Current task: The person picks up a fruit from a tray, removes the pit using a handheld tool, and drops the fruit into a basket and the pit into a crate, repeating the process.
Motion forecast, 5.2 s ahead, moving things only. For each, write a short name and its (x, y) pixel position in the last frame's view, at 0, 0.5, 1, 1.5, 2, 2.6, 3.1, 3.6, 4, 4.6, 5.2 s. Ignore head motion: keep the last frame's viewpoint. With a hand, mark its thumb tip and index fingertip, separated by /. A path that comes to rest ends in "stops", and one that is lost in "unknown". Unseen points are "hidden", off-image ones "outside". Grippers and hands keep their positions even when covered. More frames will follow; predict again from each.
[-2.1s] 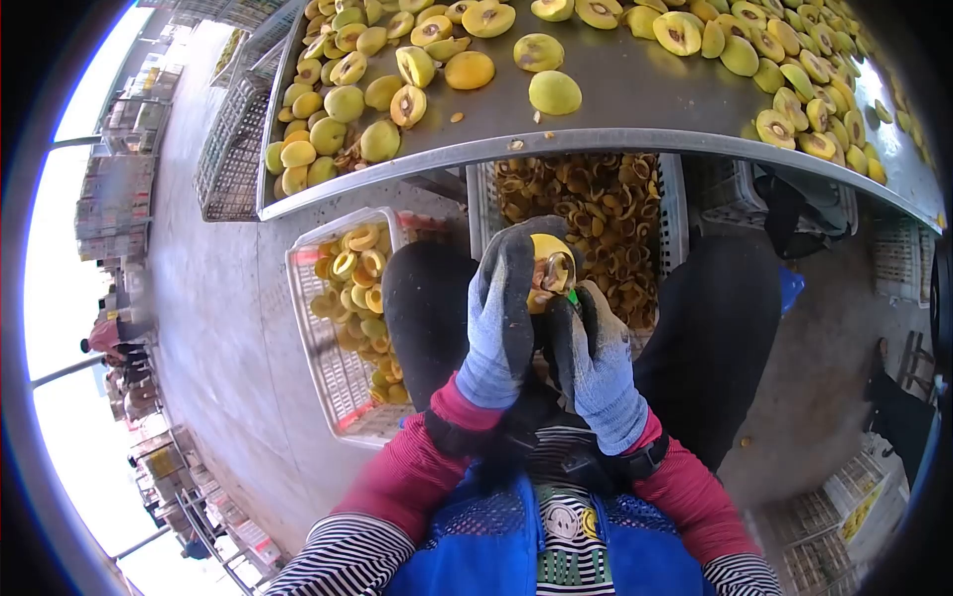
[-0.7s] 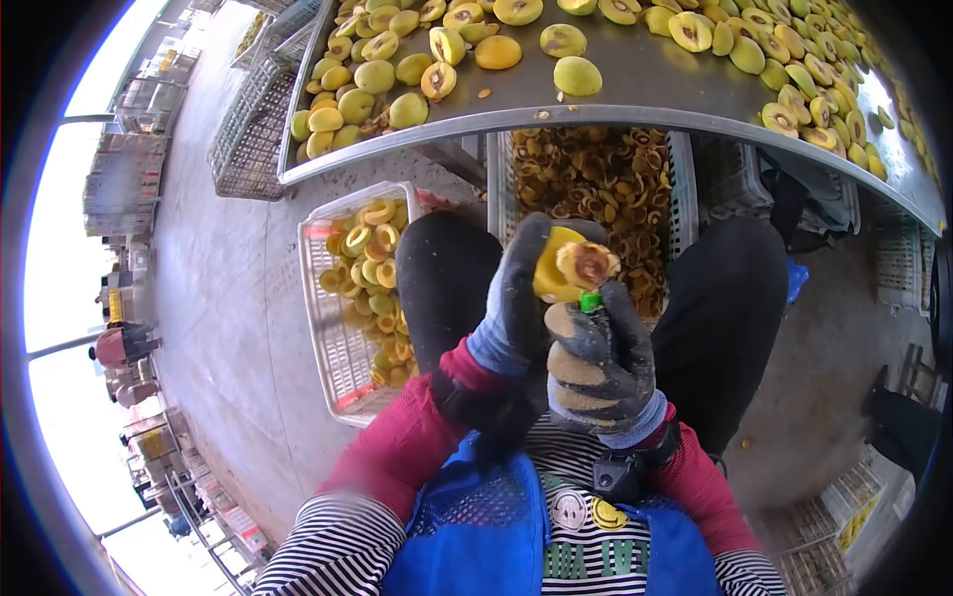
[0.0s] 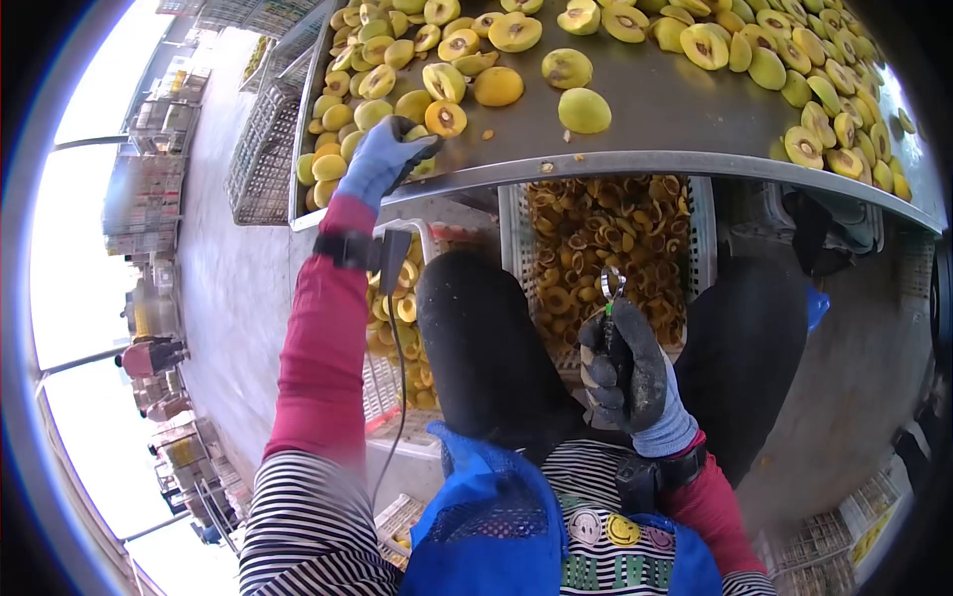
green-handled pitting tool: (610, 308) (580, 329) (611, 324) (658, 293) (584, 352) (584, 375) (628, 349) (790, 104) (818, 100) outside (626, 11)
yellow-green peach half: (415, 139) (454, 172) (512, 227) (590, 308) (560, 330) (569, 344) (378, 318) hidden hidden hidden hidden
left hand: (434, 145)/(413, 129) (560, 285)/(561, 248) (631, 305)/(625, 271) (605, 335)/(580, 240) (523, 315)/(557, 289) (575, 339)/(588, 317) (369, 324)/(366, 304) (400, 247)/(381, 242) (409, 353)/(400, 340) outside (517, 54)/(522, 26)
right hand: (628, 306)/(590, 342) (576, 341)/(565, 343) (609, 335)/(596, 338) (628, 310)/(620, 295) (571, 371)/(586, 351) (592, 385)/(555, 404) (649, 341)/(614, 375) (786, 126)/(770, 125) (815, 130)/(806, 106) (758, 13)/outside (645, 24)/outside

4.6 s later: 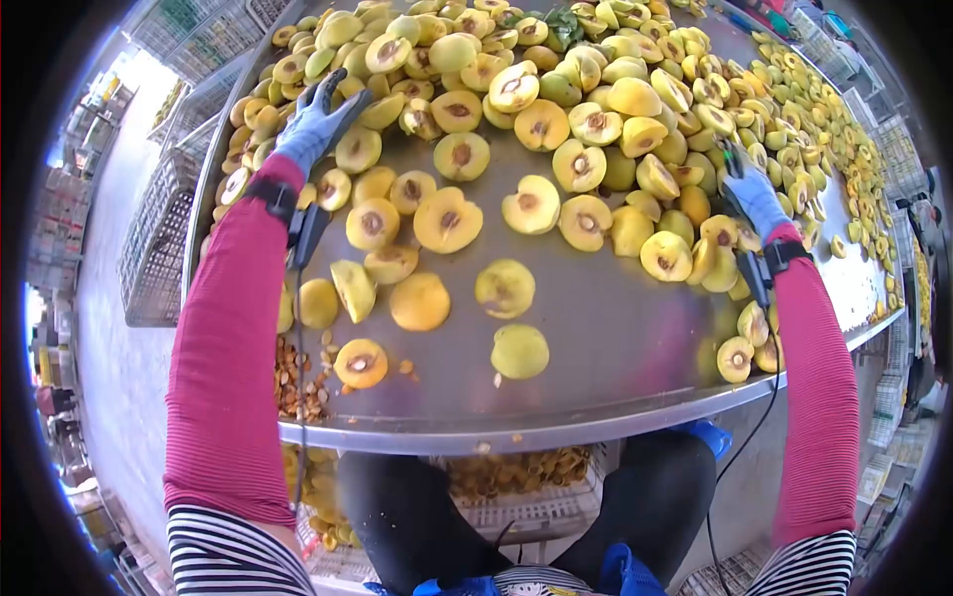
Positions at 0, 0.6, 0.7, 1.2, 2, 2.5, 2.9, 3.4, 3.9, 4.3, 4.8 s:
green-handled pitting tool: (730, 155) (603, 232) (680, 239) (565, 586) outside outside outside outside (518, 578) (512, 555) (544, 554)
pale yellow peach half: hidden (456, 193) (434, 213) outside outside outside outside outside (323, 564) hidden hidden
large yellow peach half: hidden hidden hidden (339, 397) (339, 397) (339, 397) (339, 397) (339, 397) (339, 397) (349, 359) (504, 588)
left hand: (365, 98)/(339, 76) (453, 275)/(461, 218) (435, 278)/(431, 221) outside/(490, 582) outside outside/(491, 587) outside/(462, 579) outside/(497, 574) (314, 560)/(306, 532) (371, 376)/(320, 345) outside/(508, 555)
right hand: (723, 176)/(730, 153) (621, 257)/(606, 199) (667, 274)/(675, 220) outside/(527, 576) outside outside outside/(490, 594) outside (535, 561)/(514, 595) (523, 556)/(489, 569) (528, 568)/(515, 551)

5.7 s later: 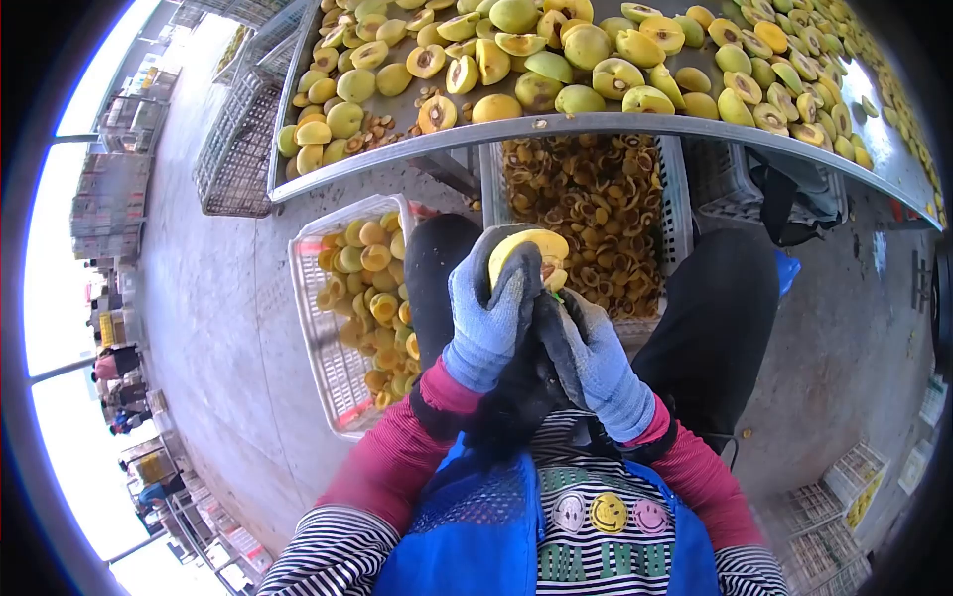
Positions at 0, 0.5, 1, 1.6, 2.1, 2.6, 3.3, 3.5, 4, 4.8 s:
green-handled pitting tool: (558, 297) (543, 307) (572, 287) (568, 261) (563, 232) (567, 275) (551, 301) (582, 298) (577, 246) (591, 251)
small orange peach half: (438, 115) (438, 115) (438, 115) (447, 109) (536, 199) (552, 242) (561, 261) (514, 261) hidden hidden
orange peach half: (496, 109) (496, 109) (496, 109) (496, 109) (496, 109) (496, 109) (496, 109) (496, 109) (498, 103) (568, 221)
left hand: (520, 253)/(523, 231) (518, 252)/(550, 257) (492, 246)/(526, 241) (448, 124)/(432, 93) (523, 190)/(514, 169) (532, 239)/(527, 203) (542, 243)/(554, 226) (486, 252)/(494, 232) (513, 112)/(464, 111) (557, 194)/(574, 178)
right hand: (540, 315)/(545, 320) (562, 297)/(549, 346) (586, 270)/(570, 312) (586, 258)/(555, 284) (547, 251)/(558, 240) (561, 293)/(562, 275) (571, 284)/(555, 334) (594, 276)/(563, 318) (589, 246)/(558, 280) (573, 278)/(585, 243)

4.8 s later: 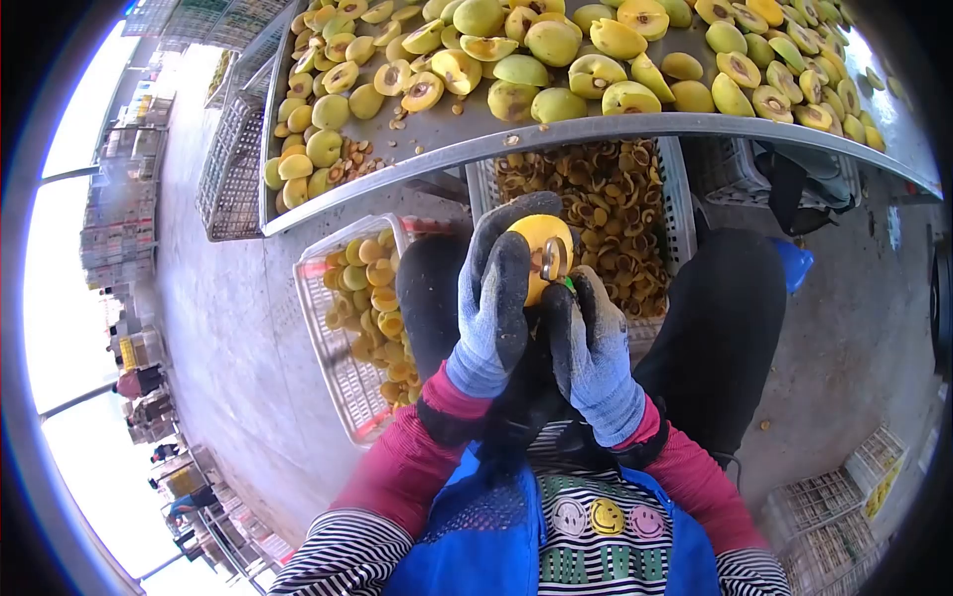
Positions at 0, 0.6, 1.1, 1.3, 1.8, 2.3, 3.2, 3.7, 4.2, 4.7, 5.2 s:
green-handled pitting tool: (567, 283) (542, 335) (561, 308) (554, 280) (555, 257) (546, 317) (547, 281) (560, 264) (542, 310) (551, 328) (559, 334)
orange peach half: (539, 256) (535, 282) (355, 265) hidden hidden hidden hidden hidden hidden hidden hidden
yellow peach half: (423, 92) (423, 92) (423, 92) (423, 92) (533, 230) (534, 289) hidden hidden hidden hidden hidden
golden peach half: (366, 101) (366, 101) (366, 101) (366, 101) (366, 101) (366, 101) (366, 101) (365, 133) (518, 280) (540, 294) (550, 298)
left hand: (515, 238)/(540, 210) (552, 268)/(566, 257) (352, 246)/(353, 235) (393, 118)/(373, 124) (510, 194)/(523, 184) (513, 265)/(529, 241) (372, 113)/(344, 123) (383, 142)/(358, 118) (484, 255)/(498, 222) (514, 273)/(531, 250) (520, 278)/(539, 252)
right hand: (550, 313)/(560, 275) (562, 313)/(526, 359) (579, 294)/(559, 335) (576, 272)/(548, 314) (546, 275)/(551, 263) (532, 337)/(529, 299) (569, 272)/(540, 315) (574, 266)/(544, 305) (530, 331)/(544, 318) (537, 346)/(533, 328) (551, 357)/(543, 328)

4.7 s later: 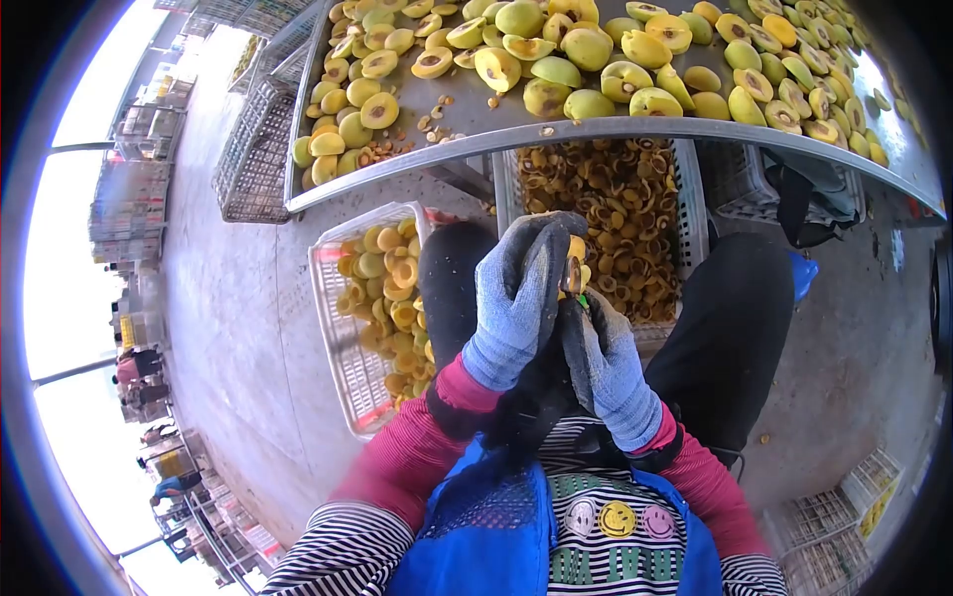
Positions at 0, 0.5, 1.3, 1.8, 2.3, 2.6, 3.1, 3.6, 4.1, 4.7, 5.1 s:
green-handled pitting tool: (581, 301) (589, 305) (580, 268) (599, 232) (587, 229) (557, 293) (571, 311) (576, 311) (564, 324) (584, 264) (625, 223)
golden peach half: (573, 265) (584, 268) (517, 296) hidden hidden hidden hidden hidden hidden hidden hidden
yellow peach half: (380, 110) (380, 110) (380, 110) (382, 97) (537, 236) (536, 258) (555, 276) (566, 274) (579, 287) hidden hidden
large yellow peach half: (497, 69) (497, 69) (497, 69) (497, 69) (497, 69) (497, 69) (497, 69) (497, 69) (497, 69) (497, 69) (517, 90)
left hand: (553, 240)/(568, 223) (561, 242)/(577, 222) (500, 271)/(508, 251) (393, 109)/(368, 88) (544, 246)/(541, 189) (509, 240)/(527, 235) (529, 265)/(535, 243) (543, 266)/(534, 239) (560, 263)/(572, 246) (443, 113)/(424, 113) (515, 84)/(505, 72)
right hand: (568, 316)/(562, 302) (582, 325)/(574, 300) (562, 274)/(573, 263) (581, 239)/(578, 238) (556, 248)/(559, 241) (550, 301)/(559, 291) (560, 324)/(567, 305) (567, 326)/(563, 301) (582, 312)/(561, 361) (604, 257)/(577, 294) (625, 228)/(595, 261)

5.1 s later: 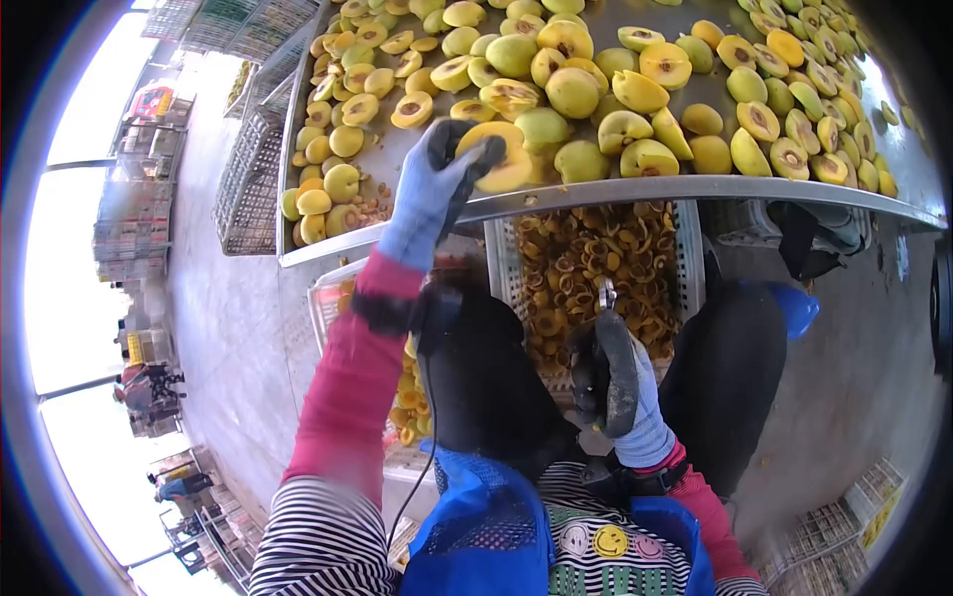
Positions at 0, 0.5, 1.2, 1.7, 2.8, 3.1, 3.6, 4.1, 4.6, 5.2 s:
green-handled pitting tool: (608, 310) (583, 361) (583, 380) (587, 376) (544, 422) (586, 410) (575, 357) (597, 328) (569, 379) (590, 391)
large yellow peach half: (496, 156) (545, 338) (560, 347) (568, 344) (556, 370) (545, 347) hidden hidden hidden hidden
yellow peach half: (412, 110) (412, 110) (412, 110) (412, 110) (412, 110) (412, 110) (412, 110) (518, 240) (562, 354) (409, 346)
left hand: (494, 150)/(484, 132) (547, 341)/(539, 300) (572, 343)/(560, 327) (579, 342)/(566, 324) (558, 370)/(562, 342) (508, 335)/(517, 313) (392, 219)/(378, 212) (517, 222)/(524, 203) (534, 338)/(558, 314) (425, 345)/(416, 317)
right hand: (607, 316)/(575, 349) (559, 378)/(575, 368) (570, 395)/(567, 375) (575, 391)/(569, 375) (564, 397)/(544, 448) (600, 392)/(577, 445) (592, 361)/(555, 372) (595, 339)/(575, 337) (558, 400)/(549, 374) (616, 374)/(588, 430)

